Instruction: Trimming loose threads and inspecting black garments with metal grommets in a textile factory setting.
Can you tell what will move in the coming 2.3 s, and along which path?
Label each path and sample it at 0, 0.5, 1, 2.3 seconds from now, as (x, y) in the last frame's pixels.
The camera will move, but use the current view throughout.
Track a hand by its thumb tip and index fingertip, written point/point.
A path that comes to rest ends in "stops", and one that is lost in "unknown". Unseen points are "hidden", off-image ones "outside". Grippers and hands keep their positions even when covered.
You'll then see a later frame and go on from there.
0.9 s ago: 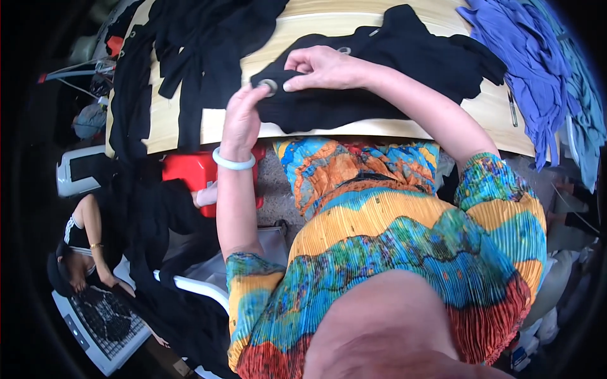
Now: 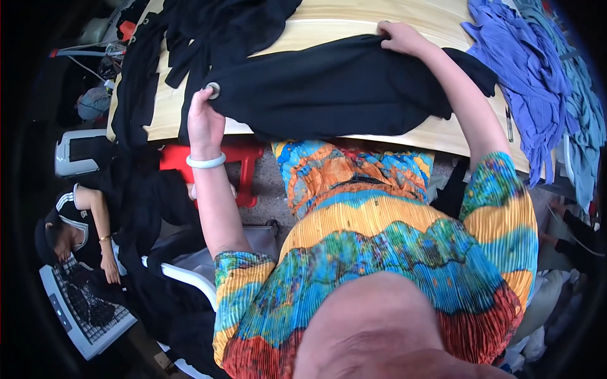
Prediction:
black garment with metal grommets: (351, 87) (353, 87) (365, 85) (383, 78)
left hand: (207, 87)/(213, 80) (279, 116)/(273, 123) (283, 94)/(278, 89) (314, 79)/(302, 78)
right hand: (388, 41)/(384, 30) (433, 57)/(425, 45) (344, 109)/(340, 103) (326, 98)/(322, 91)

